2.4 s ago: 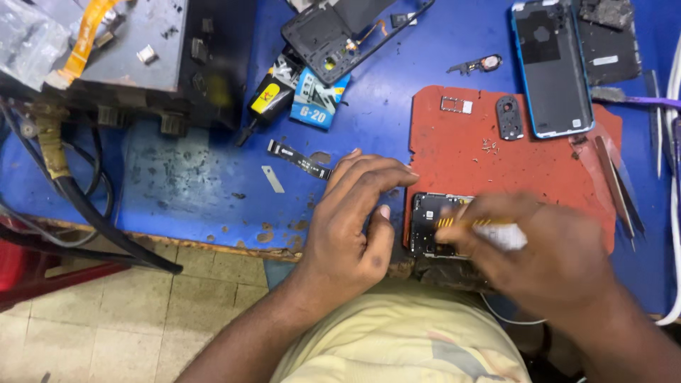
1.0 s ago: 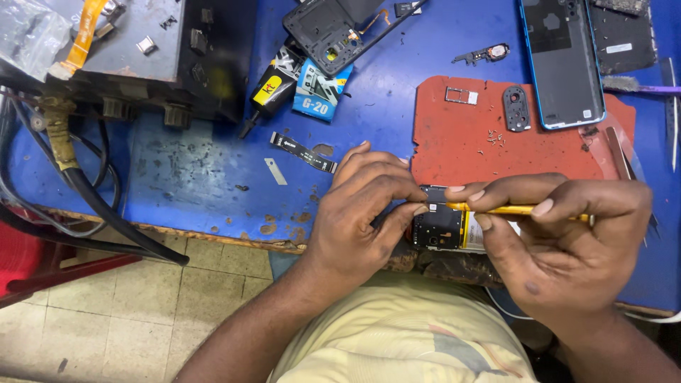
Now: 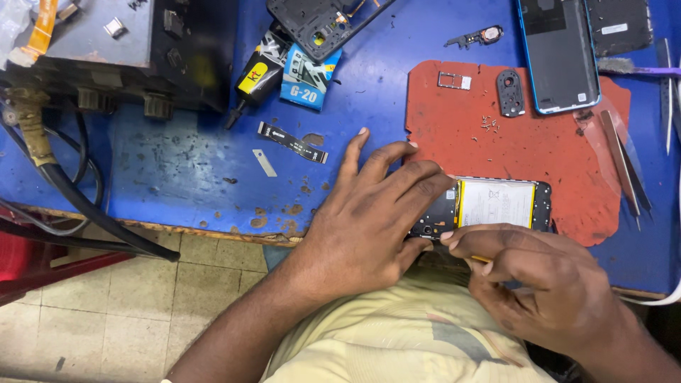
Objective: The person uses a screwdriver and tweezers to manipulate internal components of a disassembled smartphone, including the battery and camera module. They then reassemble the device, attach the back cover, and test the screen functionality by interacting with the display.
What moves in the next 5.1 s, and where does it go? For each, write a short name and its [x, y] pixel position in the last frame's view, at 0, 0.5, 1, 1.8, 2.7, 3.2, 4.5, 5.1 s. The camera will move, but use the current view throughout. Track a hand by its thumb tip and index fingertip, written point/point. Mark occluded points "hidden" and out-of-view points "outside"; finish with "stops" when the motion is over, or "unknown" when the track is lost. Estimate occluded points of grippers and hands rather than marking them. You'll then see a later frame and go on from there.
gold precision screwdriver: [481, 259] [508, 242] [517, 244] [510, 245] [495, 251] [464, 253] [448, 247] [599, 203]
left hand: [423, 246]/[444, 176] [422, 247]/[443, 174] [436, 248]/[431, 226] [433, 243]/[428, 226] [425, 247]/[451, 181] [423, 248]/[451, 184] [425, 251]/[454, 183] [426, 250]/[443, 175]
right hand: [467, 262]/[499, 275] [481, 249]/[530, 229] [497, 249]/[569, 233] [487, 247]/[546, 264] [464, 251]/[514, 257] [470, 275]/[487, 266] [453, 267]/[472, 254] [620, 219]/[633, 221]

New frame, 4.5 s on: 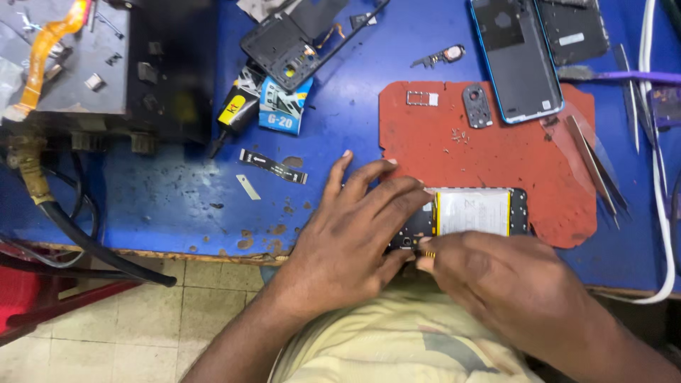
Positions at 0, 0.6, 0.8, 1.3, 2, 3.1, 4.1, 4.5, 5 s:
gold precision screwdriver: [430, 253] [576, 199] [566, 188] [603, 220] [603, 220] [603, 220] [603, 220] [603, 220] hidden
smartphone: [461, 216] [465, 216] [471, 213] [474, 212] [432, 182] [424, 196] [429, 197] [445, 199] [469, 219]
blue phone back cover: [515, 55] [515, 55] [515, 55] [515, 55] [515, 55] [560, 92] [431, 179] [434, 137] [471, 192]
left hand: [406, 260]/[423, 194] [408, 259]/[413, 188] [411, 256]/[412, 197] [430, 246]/[415, 194] [425, 212]/[358, 107] [405, 225]/[364, 115] [445, 216]/[374, 105] [414, 169]/[419, 143] [449, 211]/[455, 180]
right hand: [432, 272]/[445, 258] [592, 212]/[604, 213] [574, 208]/[589, 195] [514, 234]/[507, 203] [499, 194]/[508, 152] [636, 119]/[562, 79] [452, 242]/[441, 180] [479, 233]/[460, 188] [512, 210]/[525, 189]

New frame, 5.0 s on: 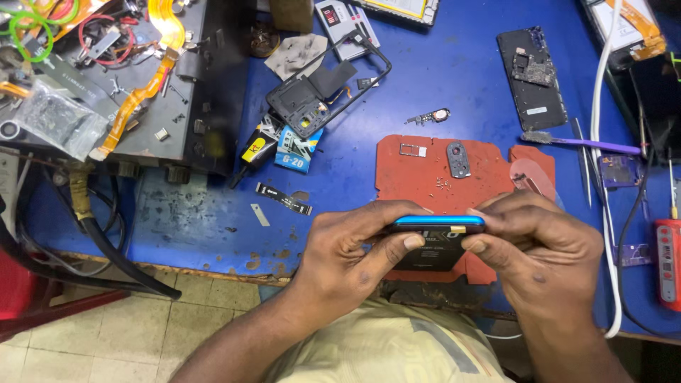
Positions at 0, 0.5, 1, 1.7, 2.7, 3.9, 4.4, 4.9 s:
smartphone: [434, 245] [444, 245] [464, 220] [440, 230] [430, 227] [443, 223] [419, 227] [421, 257]
blue phone back cover: [439, 221] [449, 225] [461, 191] [438, 224] [428, 221] [444, 218] [417, 222] [418, 239]
left hand: [417, 237]/[423, 212] [423, 242]/[431, 215] [427, 248]/[426, 215] [387, 239]/[398, 215] [388, 238]/[408, 208] [379, 229]/[391, 205] [388, 232]/[387, 208] [385, 269]/[393, 244]
right hand: [471, 239]/[482, 222] [478, 240]/[489, 224] [522, 217]/[531, 206] [465, 236]/[473, 210] [441, 246]/[463, 210] [489, 230]/[495, 211] [454, 236]/[461, 209] [446, 256]/[439, 228]

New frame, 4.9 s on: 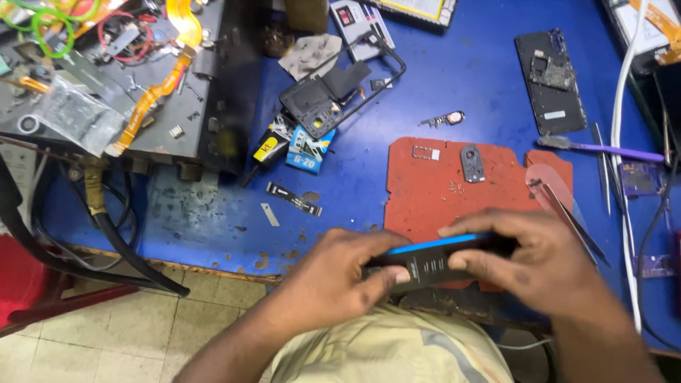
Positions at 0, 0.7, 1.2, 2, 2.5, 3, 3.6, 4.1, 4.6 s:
smartphone: [436, 262] [339, 183] [361, 208] [365, 207] [447, 240] [423, 251] [484, 131] [483, 100] [471, 96]
blue phone back cover: [434, 244] [361, 176] [367, 197] [371, 198] [448, 228] [422, 222] [491, 37] [507, 6] outside
SIM card tray: [426, 153] [428, 150] [466, 210] hidden hidden hidden hidden hidden hidden
left hand: [401, 272]/[409, 248] [368, 229]/[349, 183] [405, 235]/[375, 202] [409, 240]/[380, 202] [409, 244]/[409, 222] [419, 235]/[415, 210] [428, 58]/[528, 66] [437, 56]/[519, 76] [423, 53]/[511, 68]
right hand: [460, 261]/[453, 233] [444, 158]/[437, 143] [452, 229]/[480, 201] [438, 252]/[457, 231] [490, 237]/[498, 214] [454, 273]/[443, 229] [498, 177]/[554, 86] [520, 141]/[575, 86] [514, 168]/[533, 146]

